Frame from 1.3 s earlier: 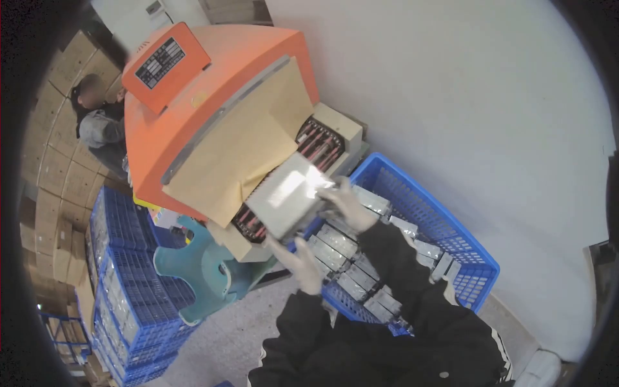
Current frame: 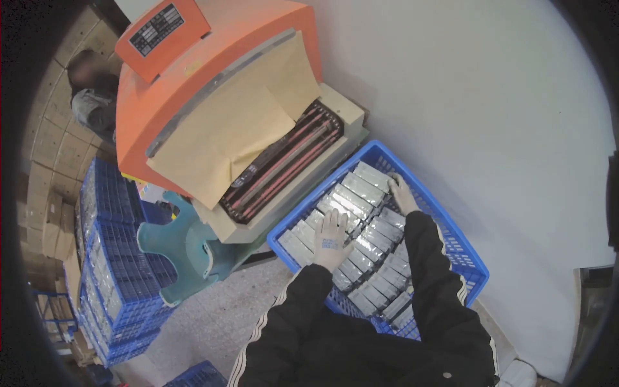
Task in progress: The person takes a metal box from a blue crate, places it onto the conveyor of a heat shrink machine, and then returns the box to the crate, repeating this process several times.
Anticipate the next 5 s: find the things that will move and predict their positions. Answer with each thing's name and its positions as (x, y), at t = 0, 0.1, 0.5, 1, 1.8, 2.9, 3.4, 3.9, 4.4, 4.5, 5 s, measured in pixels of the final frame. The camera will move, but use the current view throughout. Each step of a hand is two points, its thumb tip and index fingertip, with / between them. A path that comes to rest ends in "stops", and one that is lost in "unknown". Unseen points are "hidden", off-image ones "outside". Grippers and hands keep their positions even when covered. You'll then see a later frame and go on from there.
shrink-wrapped silver metal box: (263, 166) (263, 166) (273, 165) (383, 260) (342, 286) hidden hidden hidden hidden hidden hidden
left hand: (356, 240)/(345, 216) (355, 239)/(344, 214) (246, 201)/(224, 197) (296, 269)/(293, 257) (326, 278)/(326, 267) (324, 279)/(325, 269) stops
right hand: (391, 181)/(389, 177) (388, 178)/(386, 175) (286, 155)/(300, 138) (397, 278)/(409, 255) (335, 273)/(337, 274) (284, 170)/(279, 176) (283, 201)/(292, 206) (299, 233)/(308, 239) stops

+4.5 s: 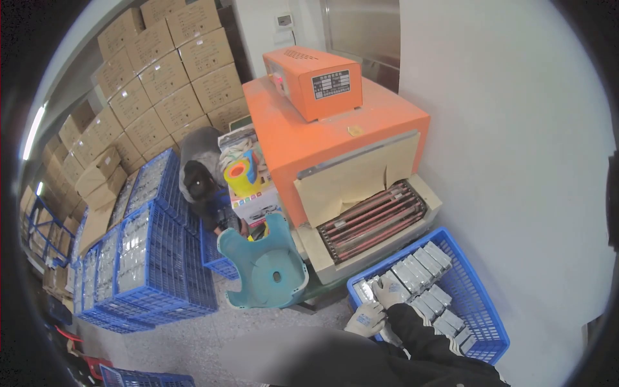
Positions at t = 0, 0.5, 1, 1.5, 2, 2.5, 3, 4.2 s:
shrink-wrapped silver metal box: hidden hidden hidden hidden (372, 220) (390, 249) (435, 326) (400, 329)
left hand: (387, 320)/(383, 316) (388, 319)/(384, 316) (386, 319)/(383, 316) (387, 319)/(383, 317) (369, 280)/(368, 270) (378, 289)/(363, 273) (399, 335)/(393, 337) (395, 337)/(400, 326)
right hand: (375, 283)/(380, 289) (375, 283)/(378, 288) (375, 282)/(379, 288) (376, 283)/(379, 288) (405, 221)/(412, 212) (414, 258)/(414, 247) (437, 337)/(451, 326) (411, 254)/(421, 238)

